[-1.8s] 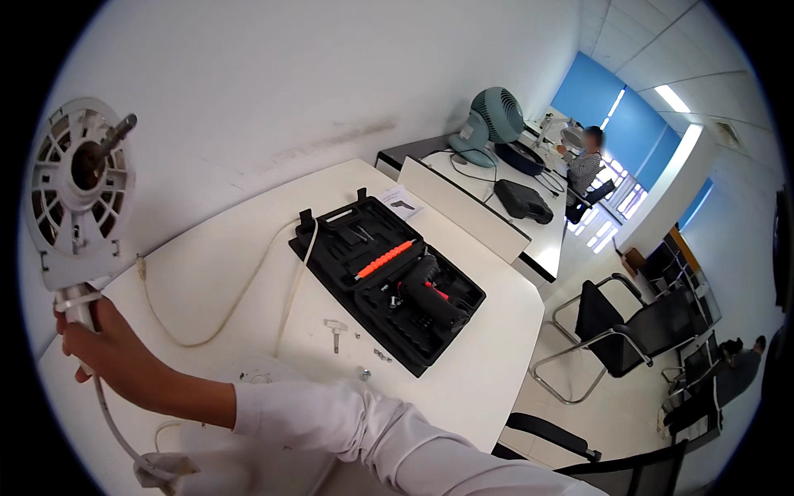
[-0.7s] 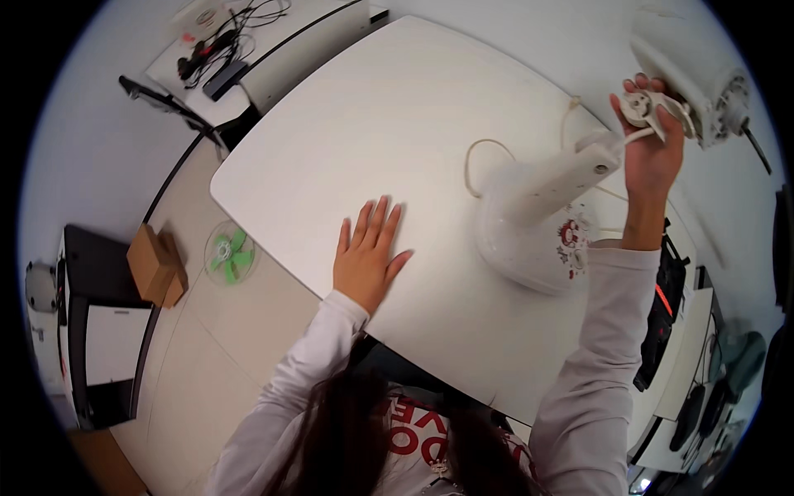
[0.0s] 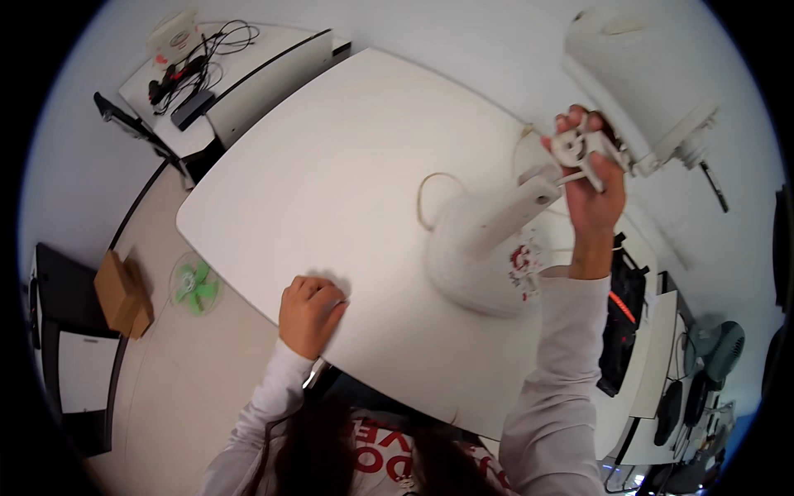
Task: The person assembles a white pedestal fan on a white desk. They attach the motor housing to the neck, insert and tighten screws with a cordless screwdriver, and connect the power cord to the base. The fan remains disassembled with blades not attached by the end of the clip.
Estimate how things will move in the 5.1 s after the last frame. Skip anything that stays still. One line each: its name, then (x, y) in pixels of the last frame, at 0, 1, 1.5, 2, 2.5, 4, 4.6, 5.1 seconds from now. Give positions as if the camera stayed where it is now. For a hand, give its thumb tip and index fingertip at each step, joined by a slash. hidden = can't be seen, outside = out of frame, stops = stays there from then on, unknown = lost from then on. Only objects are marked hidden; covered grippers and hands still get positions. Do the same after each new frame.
white fan motor housing: (635, 89) (624, 95) (619, 91) (615, 86) (598, 73) (603, 60) (613, 49) (594, 91)
white fan base with neck: (484, 252) (484, 252) (484, 252) (496, 239) (495, 240) (493, 250) (466, 269) (434, 315)
left hand: (344, 305)/(343, 298) (485, 226)/(483, 195) (525, 201)/(533, 175) (526, 168)/(539, 165) (524, 166)/(536, 163) (536, 191)/(515, 165) (517, 201)/(508, 177) (479, 256)/(477, 229)
right hand: (596, 160)/(586, 120) (597, 181)/(584, 146) (593, 168)/(580, 135) (575, 144)/(567, 114) (575, 142)/(557, 108) (582, 130)/(564, 94) (583, 118)/(561, 93) (554, 190)/(535, 152)

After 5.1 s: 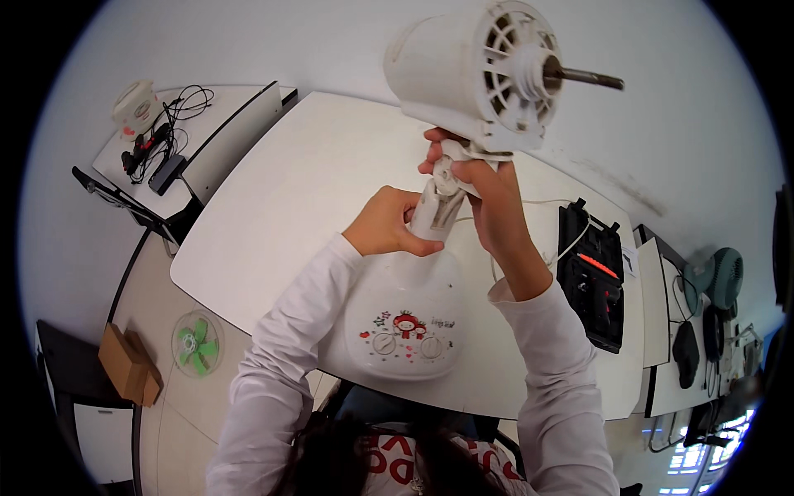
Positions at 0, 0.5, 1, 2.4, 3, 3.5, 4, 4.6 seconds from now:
white fan motor housing: (469, 74) (516, 74) (541, 84) (523, 64) (449, 52) (448, 52) (433, 49) (422, 54)
white fan base with neck: (407, 310) (440, 260) (444, 257) (441, 255) (440, 243) stops
left hand: (430, 246)/(424, 224) (473, 208)/(465, 188) (478, 202)/(465, 182) (471, 200)/(465, 178) (431, 138)/(426, 115) (420, 82)/(405, 79) (393, 81)/(382, 55) (379, 96)/(365, 62)
right hand: (458, 164)/(436, 140) (493, 134)/(480, 118) (501, 130)/(491, 114) (494, 119)/(475, 122) (440, 126)/(451, 102) (439, 159)/(456, 100) (477, 128)/(457, 98) (469, 150)/(466, 114)

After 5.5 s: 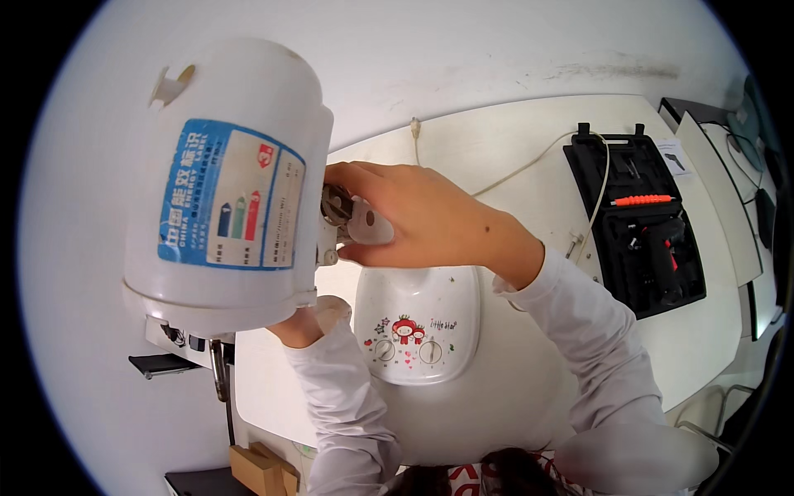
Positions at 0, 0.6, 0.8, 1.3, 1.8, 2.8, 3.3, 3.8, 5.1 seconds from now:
white fan motor housing: (230, 192) (219, 175) (220, 174) (219, 163) (221, 160) (216, 179) (214, 213) (211, 206) (216, 189)
round metal hinge clip: (336, 205) (332, 200) (332, 200) (331, 198) (334, 198) (344, 182) (349, 174) (457, 131) hidden
left hand: (224, 280)/(214, 228) (197, 279)/(200, 233) (216, 291)/(198, 236) (198, 279)/(188, 220) (199, 276)/(193, 215) (214, 288)/(206, 228) (252, 279)/(250, 238) (228, 295)/(223, 238) (235, 285)/(234, 213)
right hand: (346, 253)/(328, 186) (317, 274)/(314, 178) (320, 255)/(316, 175) (332, 226)/(327, 173) (341, 223)/(329, 175) (326, 189)/(319, 192) (324, 193)/(317, 191) (450, 106)/(429, 120) (363, 218)/(336, 158)

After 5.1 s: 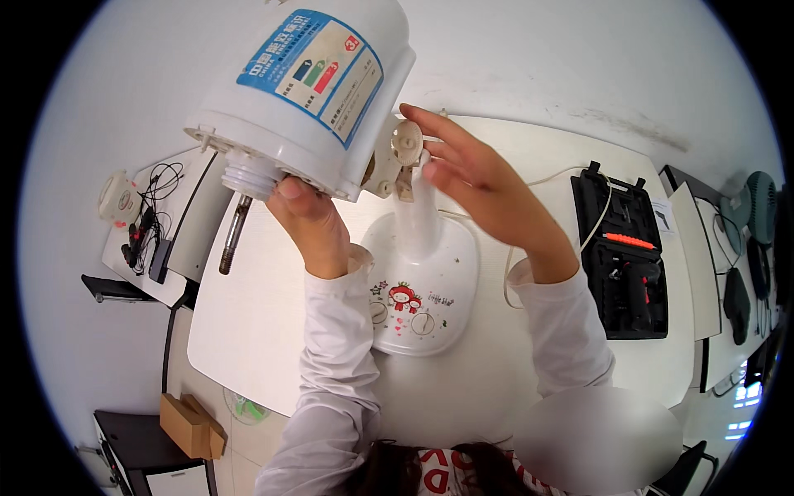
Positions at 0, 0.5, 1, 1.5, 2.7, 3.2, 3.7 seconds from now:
white fan motor housing: (304, 87) (319, 88) (307, 88) (259, 117) (312, 250) (322, 250) (307, 271)
left hand: (278, 196)/(276, 131) (295, 195)/(278, 133) (263, 180)/(294, 132) (271, 189)/(257, 169) (339, 286)/(330, 267) (321, 273)/(318, 262) (398, 379)/(437, 351)
right hand: (427, 171)/(414, 111) (416, 134)/(391, 122) (406, 141)/(374, 113) (353, 122)/(336, 120) (335, 228)/(355, 211) (332, 199)/(343, 187) (425, 409)/(417, 394)

